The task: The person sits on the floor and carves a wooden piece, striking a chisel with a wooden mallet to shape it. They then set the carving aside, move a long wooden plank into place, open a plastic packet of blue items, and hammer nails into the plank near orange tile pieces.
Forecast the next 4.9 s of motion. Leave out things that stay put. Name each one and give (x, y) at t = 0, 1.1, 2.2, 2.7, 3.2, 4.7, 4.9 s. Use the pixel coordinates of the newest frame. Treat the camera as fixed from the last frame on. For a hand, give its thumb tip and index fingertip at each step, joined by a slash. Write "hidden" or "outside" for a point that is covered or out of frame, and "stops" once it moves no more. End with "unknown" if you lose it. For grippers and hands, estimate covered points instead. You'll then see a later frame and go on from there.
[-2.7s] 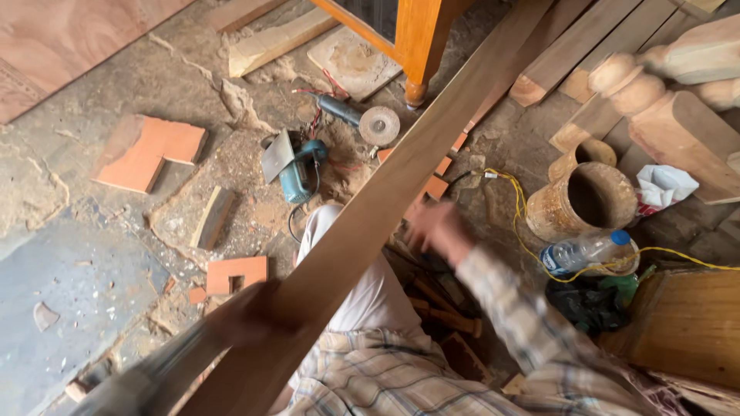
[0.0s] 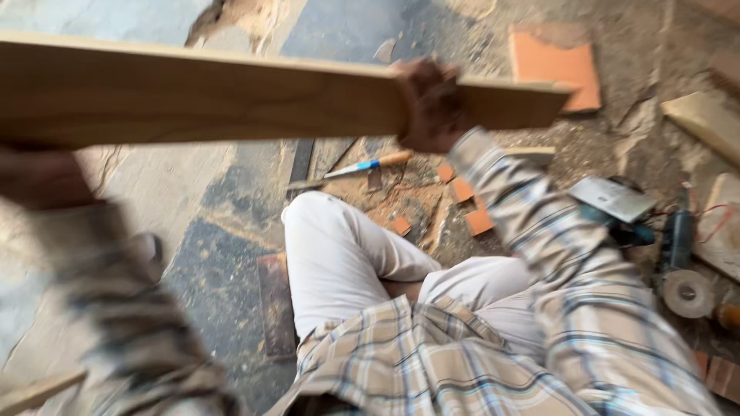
long wooden plank: (243, 95) (354, 85) (418, 90) (414, 112) (414, 112) (372, 87) (378, 102)
dark rectangular block: (275, 305) hidden hidden hidden (282, 302) (431, 131) (432, 147)
metal try square: (301, 168) (282, 175) hidden hidden (251, 213) stops
left hand: outside (290, 219)/(288, 208) (378, 166)/(383, 114) (373, 159)/(373, 126) (294, 330)/(256, 319) (392, 135)/(396, 82) (398, 154)/(407, 102)
right hand: (398, 132)/(390, 80) (499, 125)/(489, 92) (576, 329)/(580, 327) (551, 287)/(555, 287) (509, 223)/(517, 218) (414, 182)/(449, 161) (412, 207)/(443, 181)

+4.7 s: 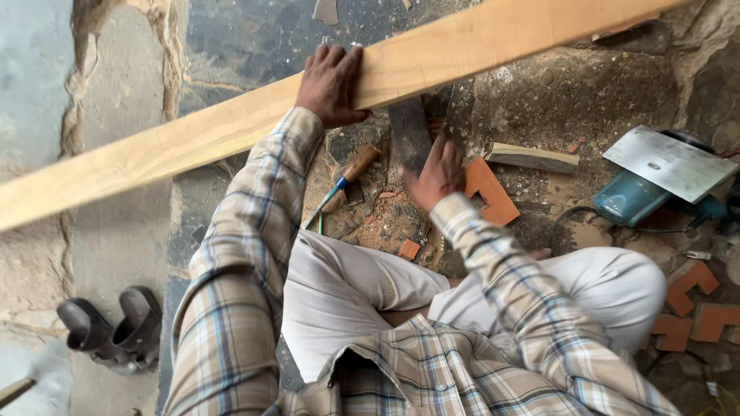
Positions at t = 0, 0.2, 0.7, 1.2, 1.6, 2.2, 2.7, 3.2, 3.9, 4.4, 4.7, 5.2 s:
long wooden plank: (312, 98) (325, 119) (358, 124) (335, 131) stops
dark rectangular block: (409, 129) (413, 156) (417, 166) stops
orange notched tile piece: (491, 193) (491, 193) (491, 193) (462, 208) (418, 134) (415, 124) (419, 122) (413, 129) (423, 132) (427, 134) (425, 119) (424, 123)
left hand: (365, 119)/(354, 45) (379, 141)/(374, 71) (378, 156)/(375, 85) (390, 158)/(371, 107) (393, 159)/(382, 119) (385, 169)/(375, 96) (387, 158)/(385, 97) (379, 122)/(385, 131) (388, 142)/(395, 124) (377, 166)/(408, 128) (380, 161)/(395, 108) (384, 158)/(385, 101)
right hand: (404, 170)/(445, 133) (407, 202)/(440, 163) (520, 173)/(533, 147) (467, 239)/(459, 182) (432, 167)/(436, 136) (445, 155)/(457, 127) (451, 149)/(462, 133) (447, 147)/(460, 118) (452, 151)/(474, 121) (446, 163)/(467, 127) (446, 152)/(459, 127) (451, 154)/(461, 132)

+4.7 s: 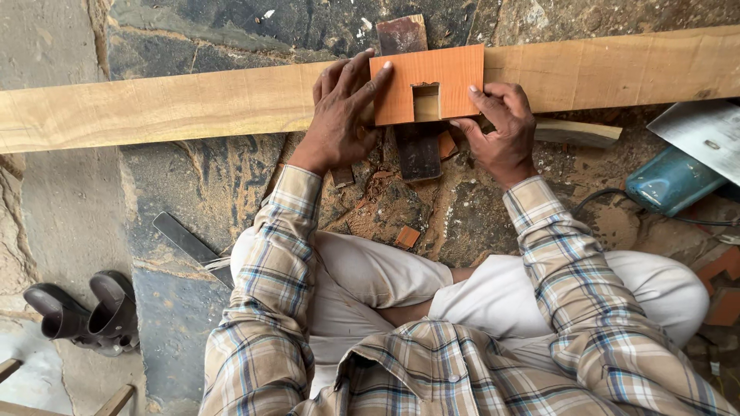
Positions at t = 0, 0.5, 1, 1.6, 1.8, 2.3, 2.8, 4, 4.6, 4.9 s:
orange notched tile piece: (427, 82) (427, 84) (428, 85) (426, 85) (427, 85) (427, 84) (426, 83) (423, 103) (424, 97) (422, 97)
left hand: (372, 135)/(390, 66) (376, 130)/(378, 56) (377, 133)/(379, 59) (366, 130)/(378, 61) (366, 126)/(376, 58) (368, 122)/(377, 59) (366, 121)/(377, 59) (368, 122)/(363, 90) (365, 122)/(364, 93) (366, 124)/(369, 83)
right hand: (451, 123)/(469, 92) (457, 125)/(470, 98) (462, 124)/(474, 104) (464, 120)/(470, 104) (466, 115)/(469, 103) (464, 116)/(470, 103) (460, 117)/(470, 104) (464, 113)/(467, 101) (461, 116)/(469, 102) (456, 120)/(469, 109)

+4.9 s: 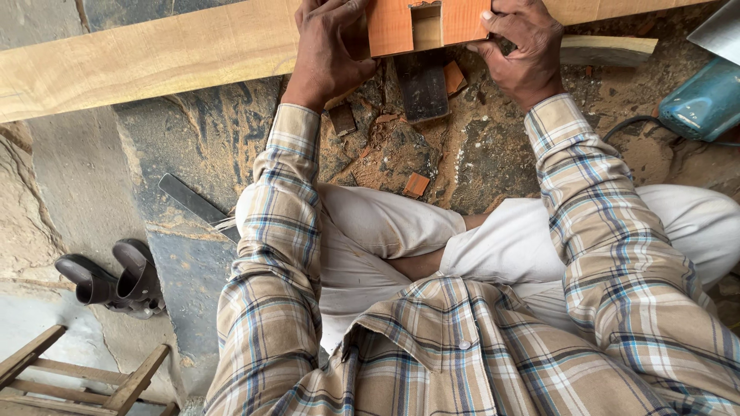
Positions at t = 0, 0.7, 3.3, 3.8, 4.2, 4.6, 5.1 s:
orange notched tile piece: (428, 20) (430, 15) (434, 70) stops
white plastic bag: hidden hidden outside (477, 195) (474, 182) (471, 189) (483, 223)
left hand: (370, 59)/(368, 8) (371, 62)/outside (364, 200)/(364, 182) (465, 194)/(474, 180) (472, 187)/(474, 183) (426, 163)/(419, 165) (444, 203)/(416, 195)
right hand: (471, 44)/(486, 29) (468, 39)/(484, 22) outside (495, 169)/(498, 169) (507, 200)/(505, 186) (523, 194)/(535, 193) (536, 250)/(528, 248)

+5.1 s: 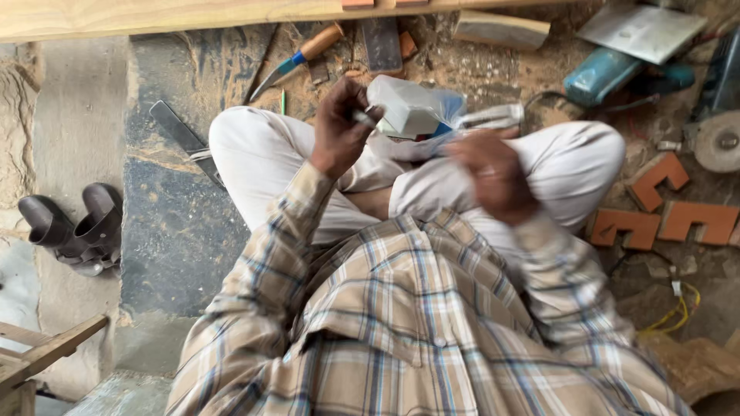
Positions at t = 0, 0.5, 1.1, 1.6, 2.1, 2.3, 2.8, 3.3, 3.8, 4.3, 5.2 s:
white plastic bag: (414, 112) (395, 136) (411, 147) (403, 147) (408, 136) (411, 123) (404, 116) (408, 118) (423, 114) stops
grey plastic box with blue label: hidden (408, 124) (422, 120) (423, 115) (410, 105) (420, 95) (415, 131) stops
blue plastic box: hidden hidden hidden hidden hidden hidden (434, 107) (454, 126) (388, 198) (388, 217) (245, 110)
blue plastic box lid: hidden hidden hidden hidden hidden hidden hidden (457, 107) (377, 165) (402, 201) (430, 141)
left hand: (389, 113)/(367, 107) (379, 128)/(358, 115) (397, 139)/(387, 101) (407, 143)/(398, 97) (407, 142)/(397, 92) (410, 139)/(399, 89) (421, 147)/(410, 96) (417, 131)/(404, 89) (363, 214)/(389, 141) (385, 226)/(387, 184) (282, 123)/(227, 82)
right hand: (461, 155)/(455, 154) (421, 148)/(416, 113) (428, 140)/(438, 108) (425, 141)/(431, 131) (406, 125)/(428, 88) (435, 112)/(439, 78) (430, 130)/(439, 104) (451, 140)/(469, 92) (400, 160)/(383, 162) (384, 220)/(394, 185) (419, 167)/(451, 126)

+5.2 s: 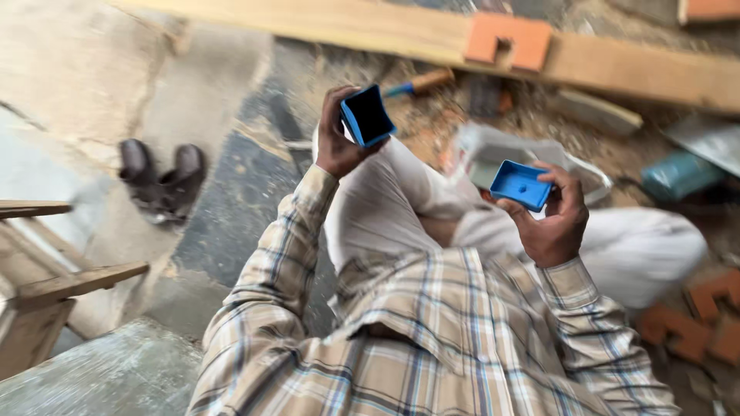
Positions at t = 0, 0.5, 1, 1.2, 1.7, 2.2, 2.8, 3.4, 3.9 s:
white plastic bag: (509, 159) (509, 159) (509, 159) (509, 159) (498, 164) (529, 179) (504, 170) (504, 168) (499, 172)
blue plastic box: (367, 116) (318, 86) stops
blue plastic box lid: (520, 185) (511, 197) (499, 175) (452, 200) (249, 238) stops
left hand: (386, 135)/(357, 89) (343, 96)/(293, 70) (459, 177)/(453, 138) (443, 191)/(443, 168) (286, 193)/(267, 178) (462, 172)/(457, 171) (486, 190)/(489, 180) (488, 176)/(491, 173) (486, 162)/(476, 171)
right hand: (502, 205)/(542, 177) (498, 215)/(520, 218) (487, 195)/(509, 190) (444, 215)/(466, 193) (543, 201)/(571, 185) (614, 212)/(614, 199) (488, 198)/(491, 190) (492, 190)/(495, 187) (504, 184)/(509, 185)

